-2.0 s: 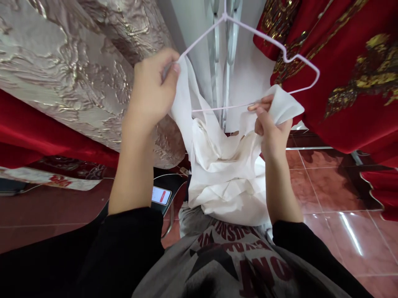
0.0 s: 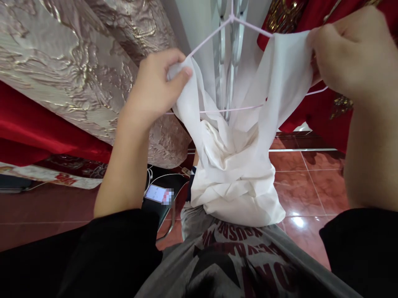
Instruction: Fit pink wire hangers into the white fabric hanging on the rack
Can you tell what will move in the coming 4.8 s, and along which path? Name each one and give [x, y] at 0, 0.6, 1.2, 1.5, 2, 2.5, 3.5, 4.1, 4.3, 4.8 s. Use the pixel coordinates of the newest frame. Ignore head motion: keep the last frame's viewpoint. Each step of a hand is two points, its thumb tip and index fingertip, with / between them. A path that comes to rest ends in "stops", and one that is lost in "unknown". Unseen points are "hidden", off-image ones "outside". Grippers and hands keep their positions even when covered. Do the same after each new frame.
pink wire hanger: [234, 70] [227, 72] [234, 75] [221, 74] [224, 77] [225, 79] [238, 76] [243, 77] [234, 77] [237, 78]
white sleeveless dress: [235, 161] [237, 161] [236, 163] [238, 171] [235, 170] [236, 168] [235, 176] [227, 173] [221, 169] [223, 169]
left hand: [189, 75]/[193, 78] [181, 88]/[182, 68] [153, 113]/[144, 105] [188, 105]/[195, 105] [195, 112]/[203, 119] [194, 111]/[203, 120] [203, 113]/[212, 121] [171, 126]/[155, 114] [145, 114]/[126, 91] [169, 83]/[162, 48]

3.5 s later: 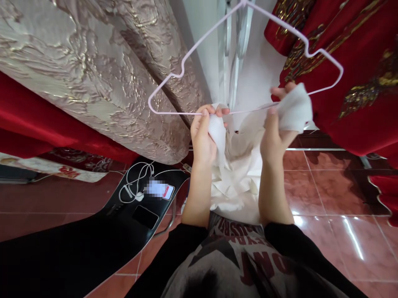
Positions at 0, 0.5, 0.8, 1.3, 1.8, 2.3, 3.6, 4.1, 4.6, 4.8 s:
white sleeveless dress: [238, 174] [230, 170] [224, 166] [226, 166] [234, 164] [238, 162] [239, 163] [241, 166] [240, 165] [237, 163]
left hand: [207, 107]/[215, 116] [173, 121]/[156, 108] [147, 107]/[127, 82] [171, 74]/[165, 35] [190, 74]/[197, 67] [187, 74]/[193, 65] [189, 83]/[177, 66] [212, 118]/[202, 114] [207, 114]/[210, 113] [187, 84]/[190, 87]
right hand: [262, 112]/[278, 88] [256, 106]/[266, 99] [251, 107]/[259, 100] [251, 108]/[259, 102] [285, 93]/[281, 90] [324, 75]/[330, 74] [235, 105]/[235, 97] [229, 107]/[233, 110] [227, 107]/[233, 112] [229, 109]/[236, 112]

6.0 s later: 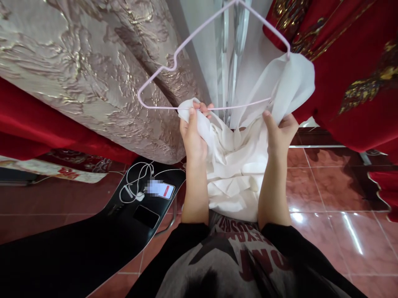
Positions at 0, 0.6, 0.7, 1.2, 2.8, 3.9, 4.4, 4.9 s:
pink wire hanger: [229, 66] [228, 65] [229, 65] [232, 66] [243, 58] [240, 58] [240, 58] [237, 61]
left hand: [193, 106]/[200, 110] [188, 106]/[195, 110] [189, 106]/[196, 110] [190, 105]/[198, 110] [190, 78]/[169, 90] [183, 73]/[166, 90] [184, 71]/[169, 90] [186, 83]/[188, 78]
right hand: [268, 113]/[270, 117] [298, 73]/[291, 85] [319, 41]/[312, 51] [345, 76]/[339, 75] [280, 106]/[288, 85] [340, 38]/[325, 41] unknown

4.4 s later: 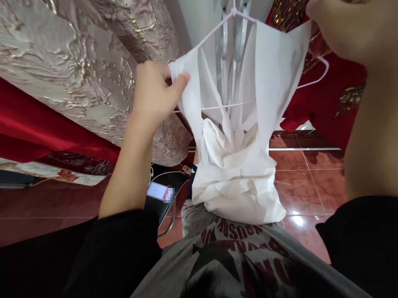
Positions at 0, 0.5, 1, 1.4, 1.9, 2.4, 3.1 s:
pink wire hanger: [239, 65] [236, 67] [239, 69] [236, 70] [231, 70] [238, 70] [230, 73]
left hand: [185, 76]/[171, 94] [187, 87]/[189, 83] [168, 82]/[161, 81] [172, 111]/[175, 122] [188, 106]/[195, 113] [193, 110]/[202, 119] [191, 114]/[201, 120]

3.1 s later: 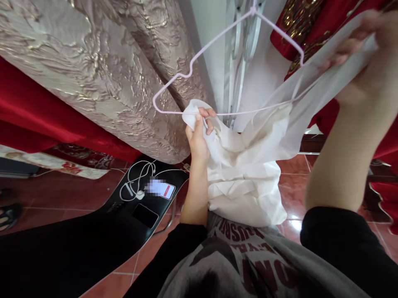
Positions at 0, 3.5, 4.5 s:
white sleeveless dress: [245, 164] [239, 162] [235, 162]
left hand: [199, 112]/[208, 118] [177, 74]/[182, 72] [172, 86]/[160, 66]
right hand: [359, 28]/[360, 40] [384, 10]/[343, 42] [266, 113]/[267, 120]

